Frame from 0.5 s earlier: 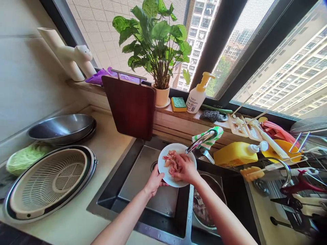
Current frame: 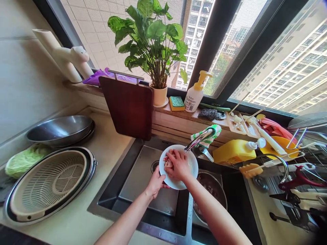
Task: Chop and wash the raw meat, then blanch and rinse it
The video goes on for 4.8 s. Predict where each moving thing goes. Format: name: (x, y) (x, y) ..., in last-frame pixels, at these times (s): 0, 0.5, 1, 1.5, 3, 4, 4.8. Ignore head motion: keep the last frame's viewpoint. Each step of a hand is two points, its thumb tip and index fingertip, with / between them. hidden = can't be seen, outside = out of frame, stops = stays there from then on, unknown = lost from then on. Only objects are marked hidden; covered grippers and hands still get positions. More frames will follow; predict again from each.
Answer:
white plate: (178, 167) (176, 164) (179, 167) (176, 166) (176, 168) (181, 171) (182, 175)
pink raw meat slices: (170, 162) (172, 162) (170, 163) (171, 161) (174, 168) (182, 174) (185, 178)
left hand: (169, 173)/(166, 165) (168, 171)/(164, 164) (170, 174)/(167, 167) (167, 173)/(164, 165) (168, 174)/(165, 166) (181, 171)/(182, 158) (186, 177)/(189, 166)
right hand: (168, 166)/(168, 154) (177, 168)/(176, 156) (172, 162)/(168, 157) (179, 164)/(176, 156) (181, 157)/(179, 156) (190, 176)/(186, 176) (192, 180)/(188, 179)

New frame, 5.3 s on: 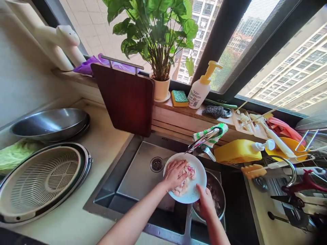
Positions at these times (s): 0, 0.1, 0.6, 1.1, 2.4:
white plate: (185, 178) (186, 178) (186, 178) (191, 175) (181, 160)
pink raw meat slices: (184, 179) (184, 179) (183, 182) (185, 177) (185, 159)
left hand: (187, 175)/(188, 163) (188, 174)/(188, 162) (190, 176)/(189, 164) (194, 170)/(194, 162) (184, 166)/(191, 154)
right hand: (196, 183)/(197, 191) (197, 183)/(197, 191) (195, 182)/(197, 190) (198, 180)/(198, 186) (191, 167)/(190, 172)

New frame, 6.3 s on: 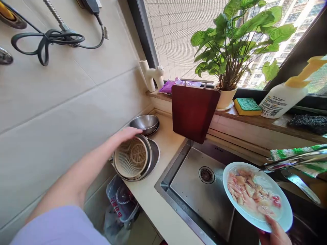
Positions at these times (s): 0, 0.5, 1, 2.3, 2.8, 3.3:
white plate: hidden (270, 211) (272, 217) (251, 186) (248, 194) (260, 197)
pink raw meat slices: hidden (263, 206) (266, 213) (247, 184) (246, 192) (250, 190)
beige plastic colander: hidden (181, 159) (196, 183) (151, 164) (148, 160) (148, 160)
metal mesh strainer: hidden (179, 158) (195, 186) (195, 176) (196, 179) (224, 179)

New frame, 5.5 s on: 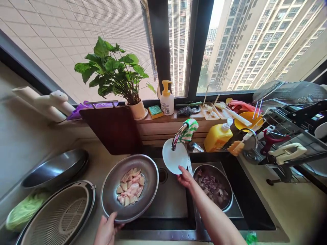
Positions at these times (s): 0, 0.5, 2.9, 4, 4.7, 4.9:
white plate: hidden (197, 172) hidden outside stops
pink raw meat slices: (131, 186) (142, 183) hidden (171, 163) (165, 167) (161, 170)
metal mesh strainer: (130, 189) (141, 184) (172, 164) (172, 167) (166, 170) (163, 173)
left hand: (119, 210)/(116, 208) (133, 203)/(131, 197) (162, 179)/(158, 172) (163, 180)/(159, 174) (159, 188)/(153, 180) (155, 195)/(147, 185)

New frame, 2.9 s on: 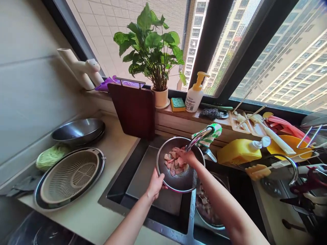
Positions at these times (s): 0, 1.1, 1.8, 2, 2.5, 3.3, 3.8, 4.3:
pink raw meat slices: hidden (178, 162) (171, 163) (166, 164) (156, 185) (151, 182) (150, 184) (141, 179)
metal mesh strainer: (180, 164) (179, 166) (172, 167) (168, 168) (151, 189) (148, 197) (143, 199) (133, 183)
left hand: (165, 174)/(163, 166) (167, 176)/(164, 168) (160, 182)/(156, 172) (155, 187)/(150, 174) (135, 210)/(135, 198) (131, 220)/(131, 220) (128, 221)/(128, 223) (128, 213)/(129, 208)

